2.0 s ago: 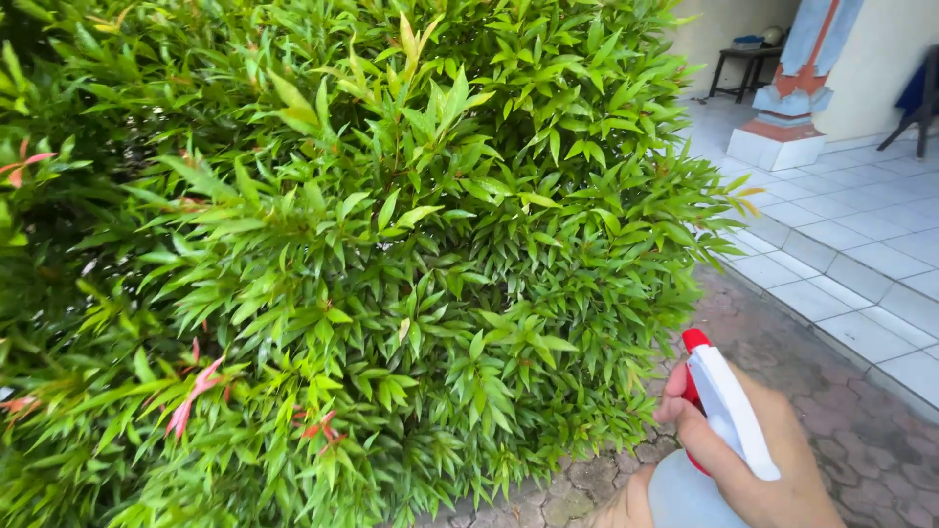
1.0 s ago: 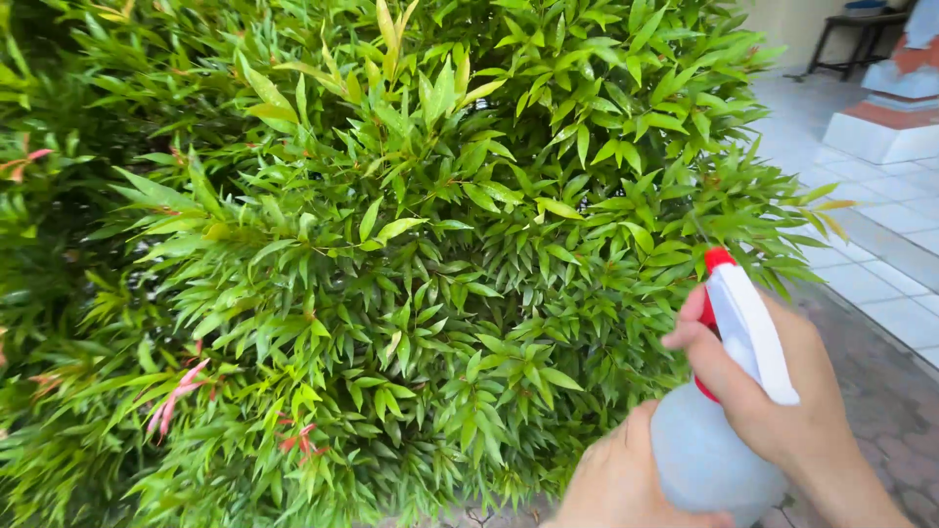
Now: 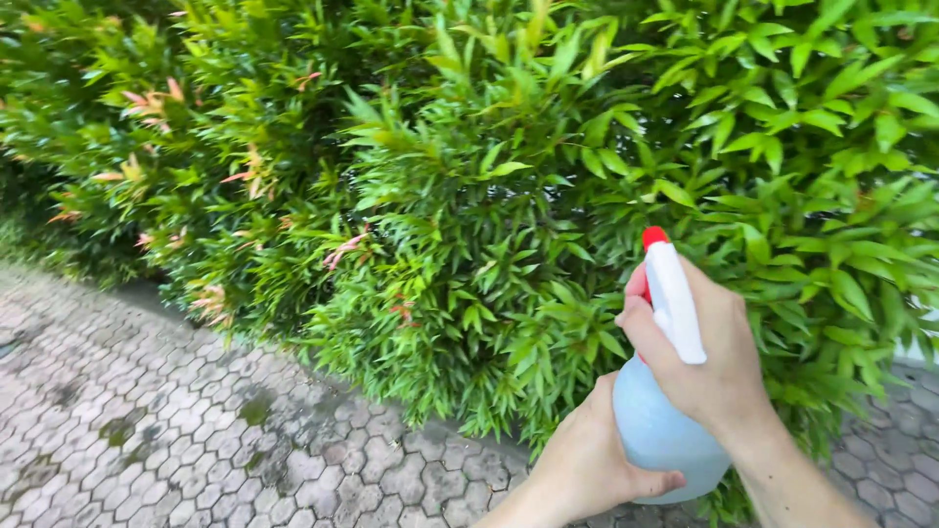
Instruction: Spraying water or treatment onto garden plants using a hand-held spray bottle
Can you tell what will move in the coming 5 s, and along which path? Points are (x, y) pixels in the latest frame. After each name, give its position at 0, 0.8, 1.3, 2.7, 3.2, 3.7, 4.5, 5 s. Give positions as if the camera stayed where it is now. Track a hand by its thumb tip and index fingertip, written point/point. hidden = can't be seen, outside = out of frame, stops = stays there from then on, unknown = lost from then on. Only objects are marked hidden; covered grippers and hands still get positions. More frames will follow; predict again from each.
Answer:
white spray bottle with red nozzle: (669, 373) (331, 405) (227, 402) (188, 283) (69, 273) (127, 310) (33, 302) (29, 300)
left hand: (678, 483)/(628, 381) (344, 502)/(346, 420) (242, 490)/(253, 413) (118, 309)/(154, 276) (49, 276)/(104, 228) (44, 289)/(62, 252) outside outside
right hand: (628, 305)/(631, 306) (272, 345)/(280, 343) (170, 350)/(175, 353) (220, 333)/(262, 278) unknown

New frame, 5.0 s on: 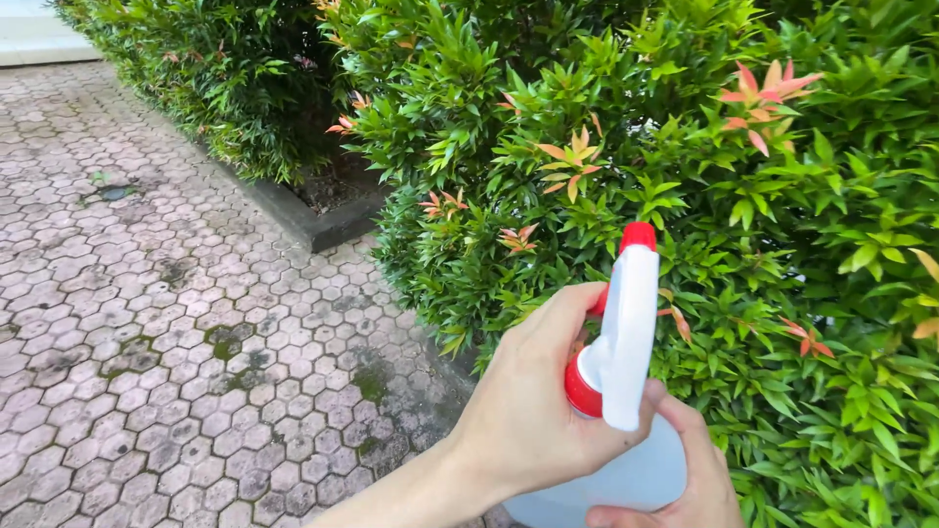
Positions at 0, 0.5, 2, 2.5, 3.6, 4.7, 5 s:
white spray bottle with red nozzle: (606, 403) (546, 286) (354, 178) (315, 186) (308, 194) (332, 219) (345, 236)
left hand: (651, 395)/(624, 309) (564, 253)/(549, 236) (336, 125)/(346, 99) (296, 139)/(292, 128) (298, 152)/(297, 138) (328, 178)/(339, 155) (348, 203)/(353, 186)
right hand: (597, 513)/(654, 388) (539, 386)/(584, 299) (352, 257)/(417, 204) (309, 255)/(376, 211) (302, 255)/(361, 215) (317, 281)/(384, 239) (327, 293)/(390, 255)

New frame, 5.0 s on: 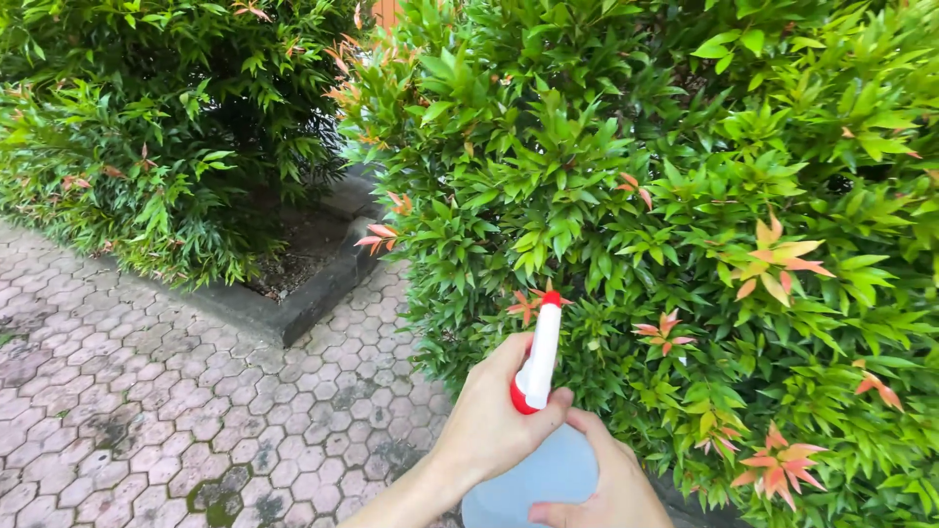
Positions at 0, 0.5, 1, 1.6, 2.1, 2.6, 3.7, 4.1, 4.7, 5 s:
white spray bottle with red nozzle: (534, 424) (695, 489) outside outside outside outside outside (820, 438) (614, 329) (548, 294)
left hand: (564, 396)/(550, 365) (765, 472)/(744, 432) outside outside outside outside outside (924, 412)/(891, 358) (655, 293)/(637, 276) (570, 259)/(556, 249)
right hand: (536, 510)/(555, 409) outside/(696, 469) outside outside outside outside outside outside/(801, 421) (609, 428)/(624, 325) (550, 383)/(572, 293)

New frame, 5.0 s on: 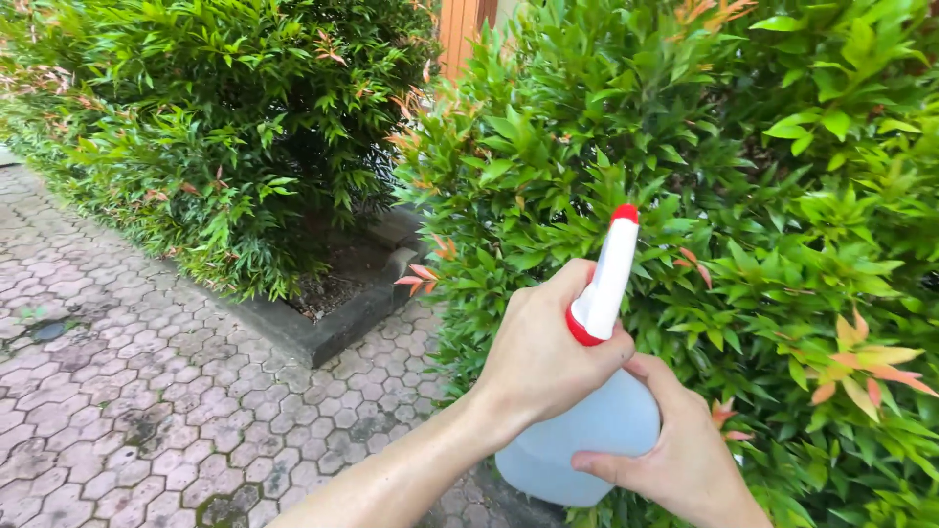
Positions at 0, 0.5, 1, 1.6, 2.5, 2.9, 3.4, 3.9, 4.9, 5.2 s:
white spray bottle with red nozzle: (585, 365) (627, 228) (613, 259) (556, 302) (277, 305) (194, 265) (173, 212) (159, 214) outside outside
left hand: (613, 334)/(599, 322) (653, 177)/(649, 150) (643, 209)/(630, 206) (571, 255)/(557, 251) (254, 251)/(260, 241) (180, 214)/(185, 200) (159, 168)/(153, 163) (132, 170)/(132, 163) outside outside
right hand: (577, 462)/(611, 364) (611, 334)/(647, 251) (607, 350)/(630, 274) (557, 387)/(579, 309) (294, 386)/(337, 315) (213, 333)/(245, 270) (192, 265)/(215, 222) (187, 267)/(206, 223) (5, 265)/(41, 223) (8, 266)/(51, 222)

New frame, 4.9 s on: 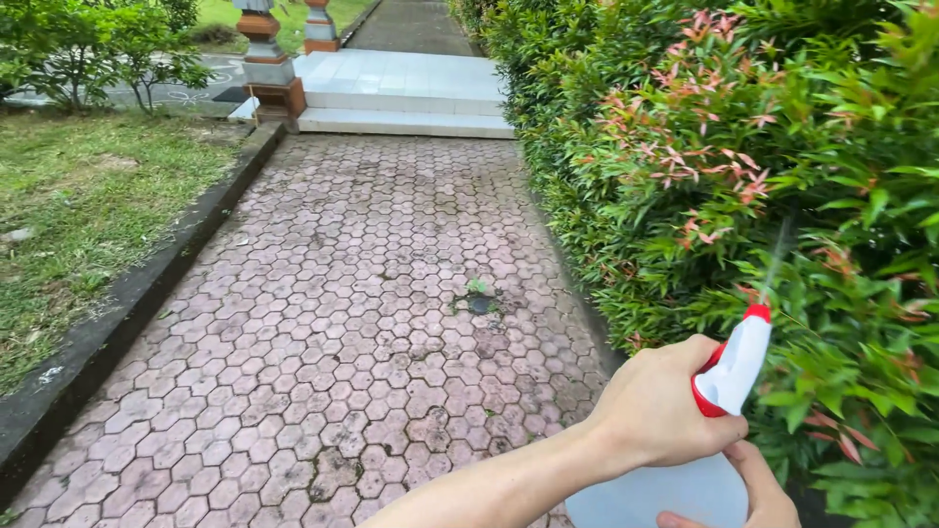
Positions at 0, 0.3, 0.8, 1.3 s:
white spray bottle with red nozzle: (688, 440) (644, 381) (610, 271) (597, 238)
left hand: (733, 424)/(723, 368) (667, 347)/(662, 317) (630, 237)/(626, 228) (617, 197)/(615, 188)
right hand: (661, 513)/(704, 437) (624, 454)/(673, 392) (594, 328)/(630, 287) (584, 287)/(616, 256)

